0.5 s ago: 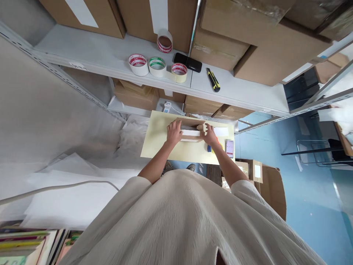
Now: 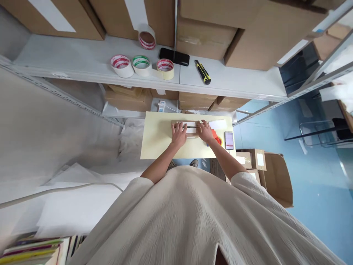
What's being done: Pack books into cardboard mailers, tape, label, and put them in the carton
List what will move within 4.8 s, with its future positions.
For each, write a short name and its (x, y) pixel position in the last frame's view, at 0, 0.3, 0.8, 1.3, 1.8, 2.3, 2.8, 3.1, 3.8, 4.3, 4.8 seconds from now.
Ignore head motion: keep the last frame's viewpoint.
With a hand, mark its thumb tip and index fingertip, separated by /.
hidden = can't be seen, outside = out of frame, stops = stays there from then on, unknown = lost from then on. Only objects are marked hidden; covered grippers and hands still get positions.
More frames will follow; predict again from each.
blue and orange tape dispenser: (214, 138) (216, 137) (216, 137) (207, 132) (194, 124) (195, 124) (187, 124) (180, 125) (177, 126) stops
left hand: (186, 134)/(187, 123) (187, 136)/(185, 125) (186, 135)/(185, 125) (186, 135)/(186, 126) (185, 134)/(187, 126) (187, 119)/(188, 115) (174, 122)/(167, 118) (169, 127)/(160, 126) (173, 129)/(170, 128) (175, 133)/(175, 127) (180, 134)/(176, 120)
right hand: (198, 130)/(197, 124) (208, 136)/(209, 133) (208, 141)/(211, 141) unknown

